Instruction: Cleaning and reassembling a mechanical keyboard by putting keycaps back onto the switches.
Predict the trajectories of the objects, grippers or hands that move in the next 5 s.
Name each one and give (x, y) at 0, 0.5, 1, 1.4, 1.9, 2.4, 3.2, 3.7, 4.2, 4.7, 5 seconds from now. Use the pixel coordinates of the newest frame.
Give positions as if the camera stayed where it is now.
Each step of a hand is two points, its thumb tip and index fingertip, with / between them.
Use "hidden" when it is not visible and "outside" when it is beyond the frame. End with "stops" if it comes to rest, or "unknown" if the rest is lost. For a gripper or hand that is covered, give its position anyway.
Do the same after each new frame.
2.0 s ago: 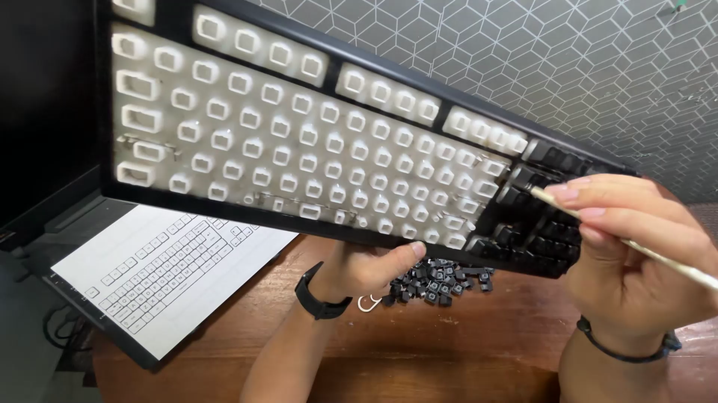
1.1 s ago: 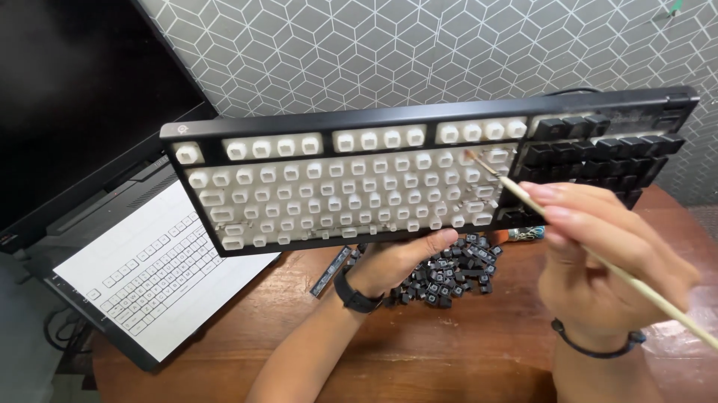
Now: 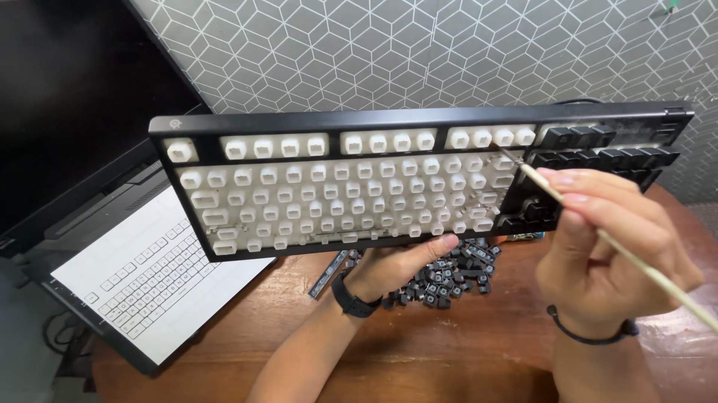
black keyboard with exposed white switches: (432, 181) (441, 180) (433, 164) (435, 174) (462, 201) (442, 189) (466, 195) (470, 241) (441, 247) (433, 216) (422, 209)
long thin paintbrush: (600, 232) (611, 226) (649, 143) (666, 105) (657, 118) (599, 122) (649, 100) (554, 68) (578, 28) (520, 195) (488, 209)
left hand: (450, 245)/(456, 220) (454, 245)/(460, 218) (442, 235)/(447, 212) (452, 240)/(457, 217) (334, 204)/(338, 200) (282, 175)/(313, 164) (269, 175)/(306, 156) (388, 241)/(415, 243) (388, 230)/(418, 227) (377, 203)/(407, 196) (374, 202)/(400, 199)
right hand: (565, 204)/(585, 194) (575, 199)/(582, 182) (717, 169)/(702, 146) (659, 104)/(605, 125) (647, 122)/(601, 140) (590, 119)/(559, 127) (643, 87)/(592, 111) (534, 73)/(514, 96) (531, 12)/(503, 22) (467, 195)/(470, 184) (421, 202)/(422, 192)

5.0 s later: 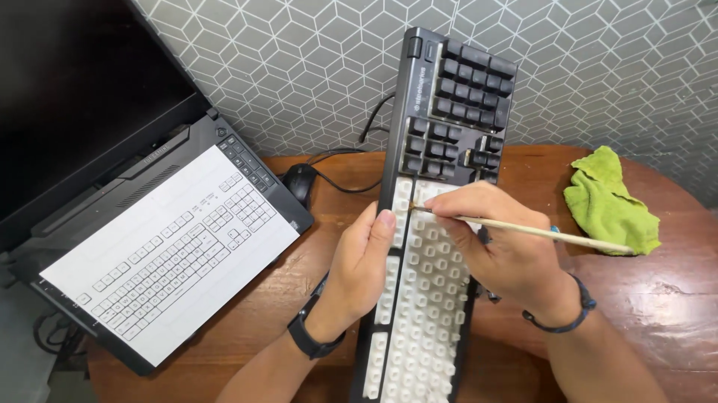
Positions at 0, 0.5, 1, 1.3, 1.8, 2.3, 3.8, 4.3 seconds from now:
long thin paintbrush: (516, 227) (515, 232) (530, 228) (530, 229) (503, 237) (565, 288) (523, 241) (529, 240)
left hand: (388, 213)/(415, 208) (396, 216)/(417, 215) (404, 221)/(418, 221) (401, 222)/(416, 224) (399, 218)/(414, 219) (387, 216)/(412, 217) (401, 225)/(415, 221) (401, 223)/(415, 227)
right hand: (440, 215)/(442, 205) (434, 220)/(445, 212) (445, 210)/(454, 205) (445, 214)/(450, 208) (430, 239)/(434, 233) (514, 240)/(543, 239) (433, 231)/(438, 223) (449, 216)/(455, 210)

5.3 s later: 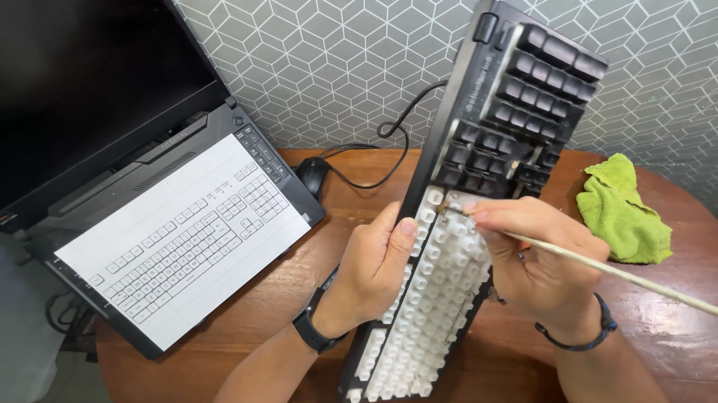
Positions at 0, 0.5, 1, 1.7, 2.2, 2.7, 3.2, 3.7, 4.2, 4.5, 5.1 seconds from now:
black keyboard with exposed white switches: (451, 233) (427, 199) (424, 196) (422, 196) (425, 200) (420, 198) (424, 201) (431, 207) (430, 203) (432, 208) (425, 196)
long thin paintbrush: (572, 255) (496, 317) (512, 290) (517, 292) (518, 282) (478, 307) (522, 260) (515, 232) (515, 281) (509, 272) (594, 267)
left hand: (412, 222)/(420, 230) (370, 192)/(396, 192) (365, 189)/(392, 187) (366, 194)/(390, 185) (376, 198)/(395, 183) (379, 199)/(393, 185) (382, 206)/(392, 189) (388, 206)/(398, 186) (386, 204)/(398, 187) (388, 204)/(398, 182) (346, 191)/(383, 181)
right hand: (480, 217)/(486, 213) (421, 315)/(417, 304) (450, 267)/(439, 265) (456, 269)/(445, 269) (456, 264)/(450, 256) (435, 266)/(433, 255) (428, 245)/(441, 240) (436, 248)/(442, 242) (423, 257)/(442, 255) (420, 266)/(435, 260) (534, 248)/(538, 239)

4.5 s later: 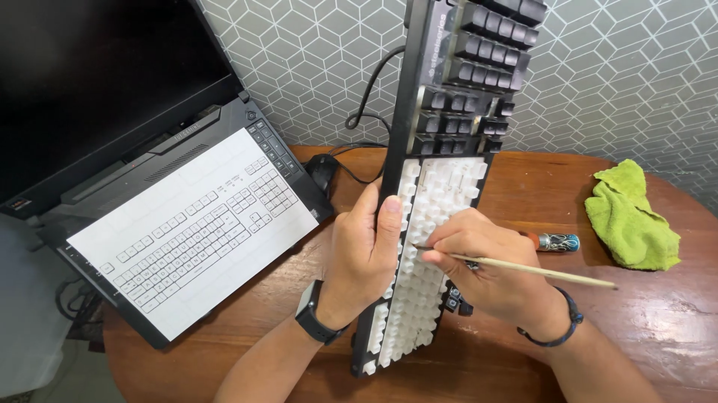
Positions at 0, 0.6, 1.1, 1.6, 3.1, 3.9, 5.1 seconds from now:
black keyboard with exposed white switches: (436, 201) (429, 190) (435, 198) (433, 196) (420, 190) (425, 192) (412, 182)
long thin paintbrush: (510, 265) (594, 260) (581, 285) (559, 287) (581, 256) (590, 259) (567, 249)
left hand: (394, 196)/(403, 176) (353, 182)/(389, 175) (367, 194)/(396, 181) (370, 194)/(397, 181) (355, 189)/(386, 183) (354, 192)/(384, 175) (348, 184)/(378, 179)
right hand: (424, 258)/(438, 252) (535, 241)/(539, 232) (500, 223)/(500, 215) (472, 248)/(471, 241) (494, 223)/(494, 219) (507, 226)/(504, 220) (482, 218)/(483, 214)

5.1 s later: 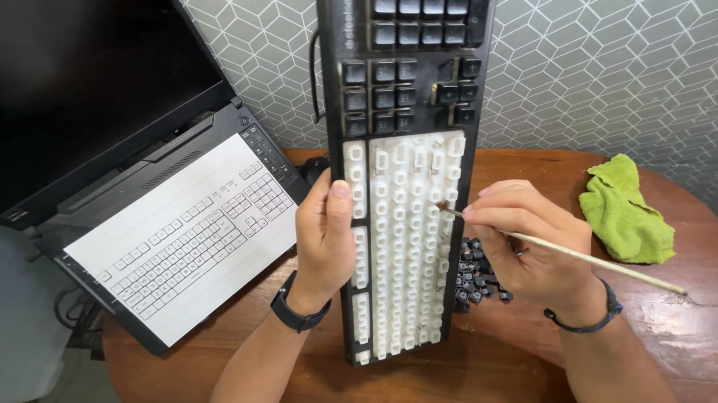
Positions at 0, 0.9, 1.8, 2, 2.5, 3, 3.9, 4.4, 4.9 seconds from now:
black keyboard with exposed white switches: (403, 184) (401, 187) (384, 180) (388, 175) (387, 175) (394, 179) (396, 188) (397, 186) (389, 178)
long thin paintbrush: (552, 245) (526, 249) (534, 244) (538, 220) (539, 267) (554, 294) (541, 300) (528, 309) (483, 319)
left hand: (341, 187)/(370, 182) (341, 184)/(370, 183) (324, 176)/(354, 187) (321, 163)/(354, 172) (318, 163)/(353, 179) (319, 174)/(356, 185) (325, 186)/(361, 185) (334, 190)/(367, 174) (323, 186)/(356, 177)
right hand: (470, 217)/(471, 213) (459, 234)/(459, 228) (452, 233)/(457, 223) (459, 231)/(459, 221) (452, 268)/(455, 262) (468, 239)/(478, 232) (461, 273)/(467, 260) (442, 270)/(447, 258) (428, 271)/(436, 258)

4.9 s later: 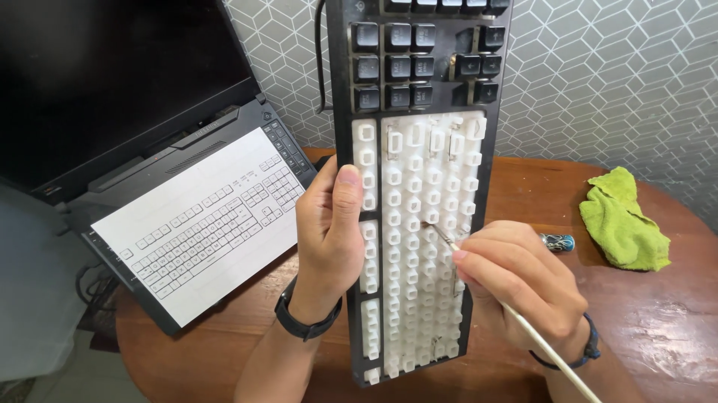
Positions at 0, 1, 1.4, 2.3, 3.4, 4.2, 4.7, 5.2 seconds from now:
black keyboard with exposed white switches: (415, 168) (423, 168) (413, 164) (401, 156) (422, 169) (411, 165) (397, 158) (410, 163)
long thin paintbrush: (507, 310) (526, 308) (527, 309) (520, 290) (545, 264) (512, 317) (517, 301) (529, 283)
left hand: (350, 173)/(381, 166) (358, 181)/(389, 172) (349, 177)/(382, 172) (333, 158)/(367, 157) (355, 177)/(387, 168) (346, 171)/(376, 164) (331, 165)/(365, 166) (340, 168)/(372, 167)
right hand: (452, 261)/(461, 249) (464, 264)/(479, 250) (446, 273)/(453, 259) (453, 260)/(455, 244) (466, 249)/(470, 247) (440, 275)/(445, 263) (442, 282)/(444, 270) (453, 267)/(460, 259)

